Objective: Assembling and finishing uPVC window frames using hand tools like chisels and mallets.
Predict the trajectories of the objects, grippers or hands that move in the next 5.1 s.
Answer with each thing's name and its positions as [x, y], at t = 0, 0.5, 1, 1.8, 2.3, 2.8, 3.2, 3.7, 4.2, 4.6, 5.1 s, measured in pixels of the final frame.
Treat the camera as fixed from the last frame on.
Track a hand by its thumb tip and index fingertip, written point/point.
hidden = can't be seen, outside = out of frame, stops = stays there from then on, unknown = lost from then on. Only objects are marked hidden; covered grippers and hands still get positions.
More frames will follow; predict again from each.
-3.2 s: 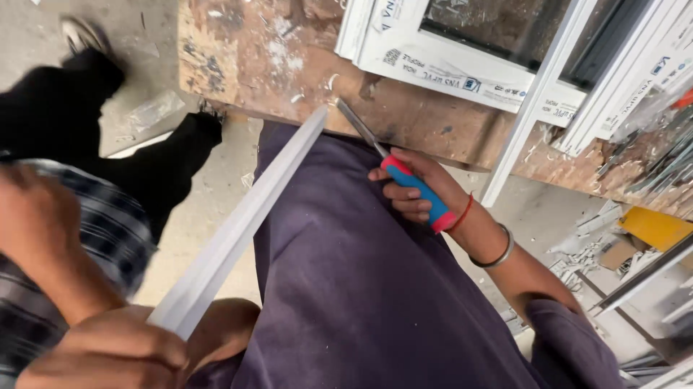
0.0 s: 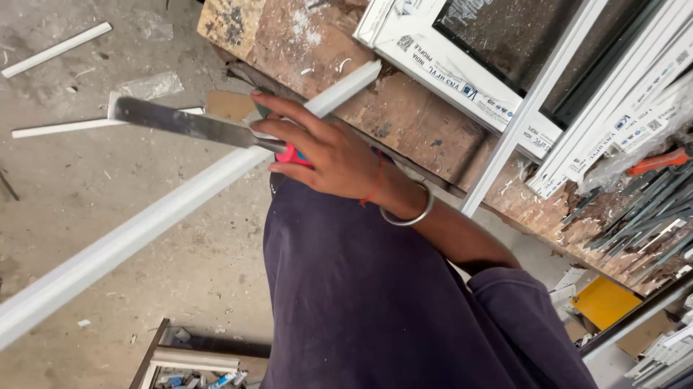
chisel with blue and pink handle: [260, 144] [267, 119] outside [388, 165] [380, 147] [389, 144] [390, 143] [389, 143] [382, 144] [379, 152] [363, 126]
white uPVC bead strip with black gasket: [162, 211] [120, 236] [179, 238] hidden hidden [243, 64] [257, 118] [267, 130] [274, 125] [279, 137] [270, 126]
right hand: [274, 173]/[265, 138] [270, 147]/[273, 114] [402, 7]/outside [401, 153]/[392, 188] [390, 135]/[385, 174] [396, 126]/[401, 164] [400, 129]/[401, 164] [397, 127]/[399, 165] [389, 131]/[392, 166] [376, 138]/[385, 181] [362, 103]/[373, 149]

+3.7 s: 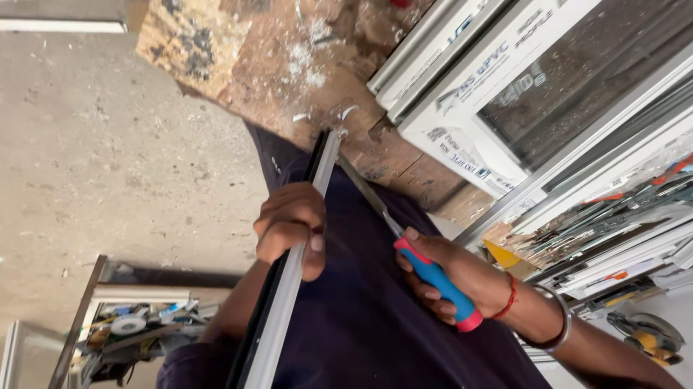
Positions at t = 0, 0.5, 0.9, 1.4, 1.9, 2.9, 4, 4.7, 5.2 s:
chisel with blue and pink handle: [402, 241] [394, 239] [389, 243] [381, 235] [375, 237] [359, 228] [371, 233] [353, 224] [357, 216]
white uPVC bead strip with black gasket: [283, 276] [288, 261] [292, 268] [283, 261] [299, 256] [287, 273] [257, 266] [276, 267] [274, 272]
left hand: [328, 233]/[307, 238] [313, 226]/[298, 235] [319, 235]/[304, 245] [313, 228]/[298, 240] [329, 214]/[313, 225] [312, 228]/[304, 232] [301, 217]/[285, 223] [316, 217]/[296, 227] [314, 212]/[297, 222]
right hand: [413, 227]/[410, 269] [403, 226]/[403, 272] [388, 228]/[392, 279] [383, 207]/[390, 264] [381, 206]/[381, 261] [364, 228]/[361, 288] [389, 229]/[380, 278] [362, 212]/[360, 275] [373, 211]/[352, 256]

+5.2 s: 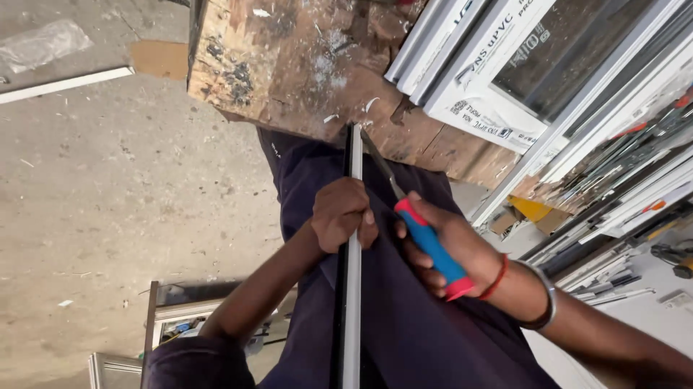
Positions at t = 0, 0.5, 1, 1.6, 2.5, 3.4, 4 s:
chisel with blue and pink handle: [403, 205] [421, 216] [414, 223] [373, 208] [412, 225] [379, 199] [386, 201]
white uPVC bead strip with black gasket: [350, 265] [274, 265] [300, 266] [342, 266] [271, 266] [256, 193] [517, 55]
left hand: [371, 209]/[359, 220] [321, 211]/[306, 210] [338, 212]/[326, 216] [365, 207]/[352, 215] [325, 204]/[308, 204] [364, 155]/[357, 166] [376, 167]/[390, 115]
right hand: [416, 198]/[406, 240] [435, 206]/[429, 242] [422, 205]/[420, 248] [380, 192]/[374, 235] [416, 207]/[414, 248] [371, 205]/[365, 217] [382, 209]/[374, 220]

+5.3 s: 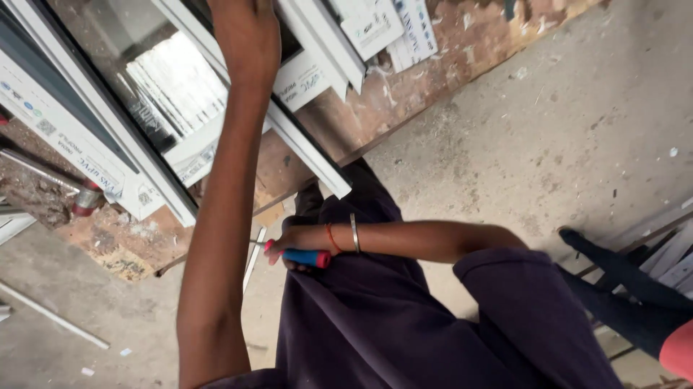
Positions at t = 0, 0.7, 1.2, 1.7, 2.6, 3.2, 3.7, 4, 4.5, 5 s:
chisel with blue and pink handle: [269, 249] [277, 237] [289, 228] [288, 228] [246, 261] [224, 264] [182, 281] [179, 275] [164, 271] [197, 254]
white uPVC bead strip with black gasket: [303, 38] outside [41, 332] [62, 382] outside outside outside [146, 338] [156, 335] [164, 341]
left hand: outside [151, 56]/[194, 55] [161, 272]/[133, 279] unknown
right hand: [270, 255]/[274, 267] [278, 257]/[291, 260] [296, 243]/[299, 243] [292, 239]/[290, 240] [247, 261]/[261, 278] [223, 256]/[243, 282] [176, 266]/[194, 303] [173, 256]/[182, 296] [160, 253]/[161, 298] [193, 235]/[201, 273]

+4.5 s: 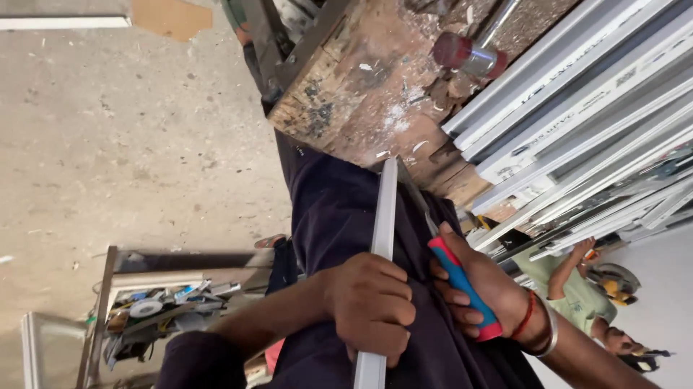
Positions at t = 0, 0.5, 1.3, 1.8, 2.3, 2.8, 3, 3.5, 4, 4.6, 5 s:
white uPVC bead strip with black gasket: [377, 292] [365, 296] [359, 295] [352, 282] [368, 285] [350, 293] [334, 296] [328, 296] [334, 278] [332, 293] [286, 309]
left hand: [410, 366]/[388, 332] [405, 263]/[390, 263] [408, 249]/[382, 243] [396, 245]/[378, 244] [399, 244]/[379, 246] [388, 243]/[377, 243] [381, 247]/[373, 246] [381, 245]/[368, 246] [380, 237]/[369, 239] [386, 239]/[374, 245] [369, 234]/[359, 230]
right hand: [446, 226]/[444, 280] [452, 224]/[450, 269] [456, 236]/[450, 270] [451, 235]/[448, 281] [437, 230]/[430, 283] [434, 217]/[428, 264] [448, 223]/[438, 262] [450, 228]/[445, 266] [444, 227]/[442, 273] [435, 219]/[427, 264] [434, 221]/[422, 260]

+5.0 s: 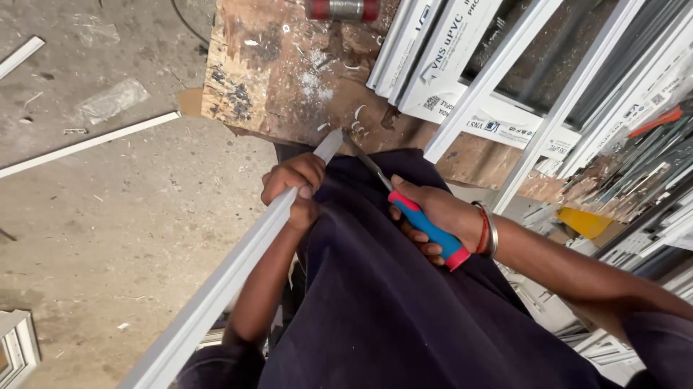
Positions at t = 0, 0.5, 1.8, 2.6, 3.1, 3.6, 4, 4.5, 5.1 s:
chisel with blue and pink handle: [394, 196] [412, 184] [592, 188] [402, 203] [487, 145] [444, 182] [438, 199] [431, 199] [419, 199]
white uPVC bead strip with black gasket: [233, 265] [123, 256] [396, 183] [170, 369] [152, 296] [239, 314] [257, 382] [278, 387] outside
left hand: [305, 185]/[304, 188] [304, 169]/[299, 173] [241, 283]/[239, 286] outside outside outside/[193, 383] [237, 383]/[236, 376] outside/[257, 388] outside
right hand: [398, 175]/[399, 220] [406, 195]/[408, 210] [541, 203]/[519, 163] [360, 216]/[353, 190] [457, 156]/[432, 129] [437, 206]/[430, 188] [440, 214]/[435, 193] [436, 202]/[424, 213] [432, 194]/[410, 218]

